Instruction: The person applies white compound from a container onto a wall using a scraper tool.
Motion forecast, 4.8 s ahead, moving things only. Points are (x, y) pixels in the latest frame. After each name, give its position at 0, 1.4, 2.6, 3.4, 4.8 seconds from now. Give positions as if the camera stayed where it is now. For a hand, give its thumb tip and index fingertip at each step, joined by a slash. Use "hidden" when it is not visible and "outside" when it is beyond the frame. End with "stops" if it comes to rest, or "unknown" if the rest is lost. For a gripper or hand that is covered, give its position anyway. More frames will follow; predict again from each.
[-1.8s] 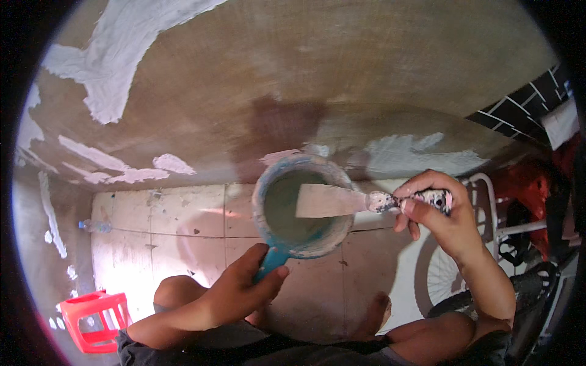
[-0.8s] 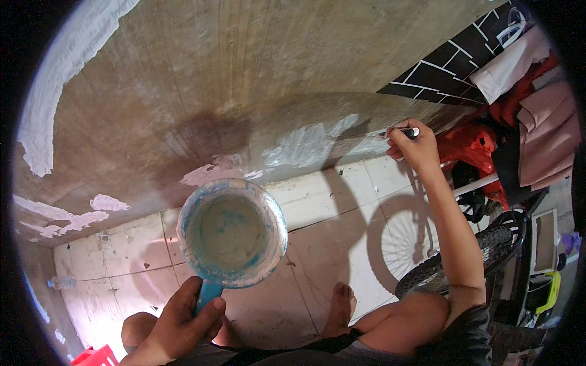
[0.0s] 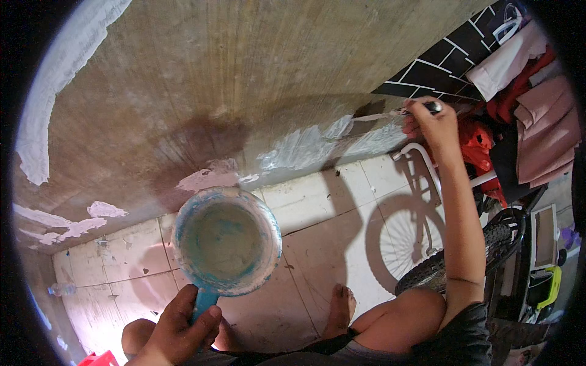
metal scraper with black handle: (396, 113) (376, 130) (368, 132) (392, 116) (372, 136)
right hand: (407, 104)/(405, 109) (388, 119)/(387, 122) (375, 121)/(375, 127) (399, 106)/(397, 113) (381, 129)/(381, 133)

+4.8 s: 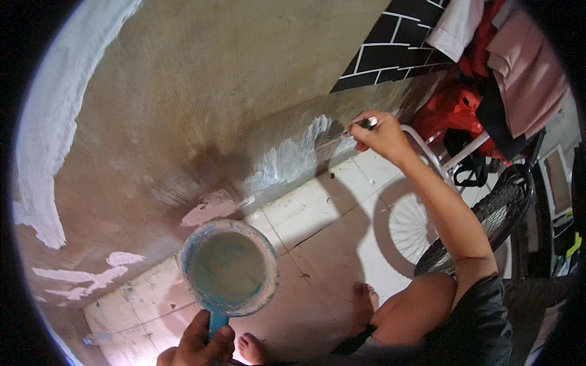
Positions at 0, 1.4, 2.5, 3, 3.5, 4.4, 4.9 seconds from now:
metal scraper with black handle: (346, 134) (356, 117) (340, 143) (361, 118) (381, 89) (359, 128) (380, 98)
right hand: (352, 125)/(354, 128) (363, 104)/(364, 108) (344, 135)/(346, 138) (364, 104)/(366, 111) (387, 78)/(387, 87) (361, 116)/(363, 121) (388, 87)/(387, 92)

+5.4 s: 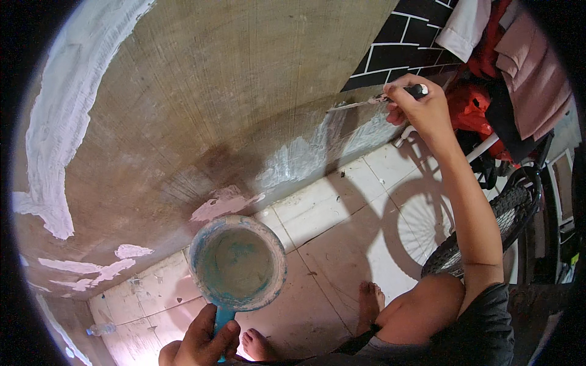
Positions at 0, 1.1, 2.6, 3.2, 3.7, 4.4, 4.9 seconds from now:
blue plastic dipper of compound: (238, 264) (243, 268) (240, 267) (234, 265) (253, 248) (259, 244) (266, 245)
metal scraper with black handle: (377, 100) (342, 117) (374, 105) (396, 98) (310, 222) (264, 255) (271, 258)
left hand: (235, 323)/(233, 323) (238, 326)/(234, 326) (237, 324)/(236, 321) (229, 324)/(224, 318) (238, 290)/(237, 285) (252, 284)/(246, 280) (257, 285)/(250, 279)
right hand: (384, 91)/(384, 97) (344, 101)/(348, 110) (377, 92)/(380, 99) (409, 81)/(408, 87) (329, 221)/(330, 207) (276, 267)/(271, 254) (282, 270)/(278, 257)

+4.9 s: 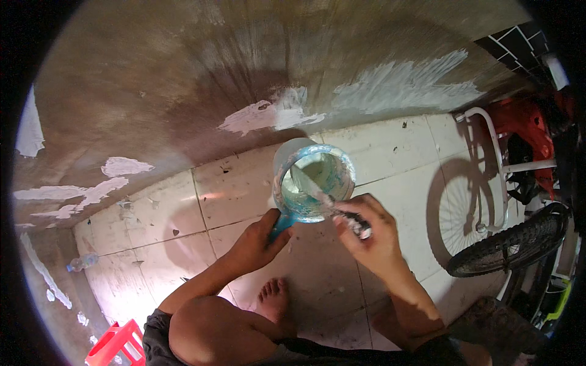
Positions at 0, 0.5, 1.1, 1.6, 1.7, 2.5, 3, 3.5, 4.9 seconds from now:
blue plastic dipper of compound: (314, 181) (295, 180) (304, 197) (301, 202) (300, 203) (293, 204) (300, 207) (305, 208) (298, 216)
metal scraper with black handle: (330, 201) (363, 179) (421, 144) (425, 111) (415, 101) (325, 72) (350, 76) (337, 67) (347, 73)
left hand: (291, 232)/(280, 223) (281, 230)/(274, 224) (287, 240)/(282, 231) (284, 243)/(279, 238) (284, 243)/(278, 238) (276, 246)/(271, 243) (282, 247)/(275, 243) (285, 247)/(279, 243) (286, 252)/(279, 249)
right hand: (341, 221)/(340, 202) (403, 187)/(392, 178) (424, 182)/(420, 155) (408, 134)/(420, 115) (393, 122)/(410, 107) (280, 92)/(325, 77) (309, 91)/(343, 80) (291, 86)/(335, 72) (305, 85)/(339, 76)

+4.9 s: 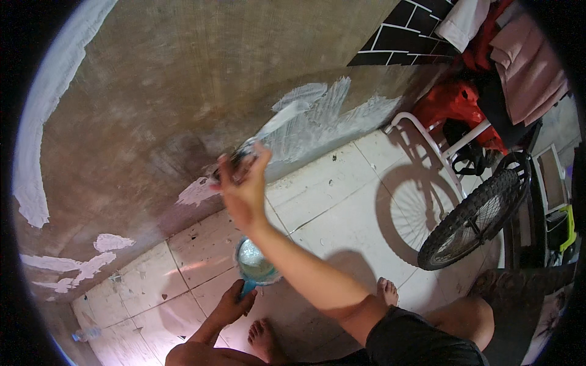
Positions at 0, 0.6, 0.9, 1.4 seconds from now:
metal scraper with black handle: (254, 140) (257, 143) (287, 131) (288, 119)
right hand: (225, 160)/(251, 143) (227, 163)/(251, 146) (252, 144)/(278, 133) (252, 138)/(280, 124)

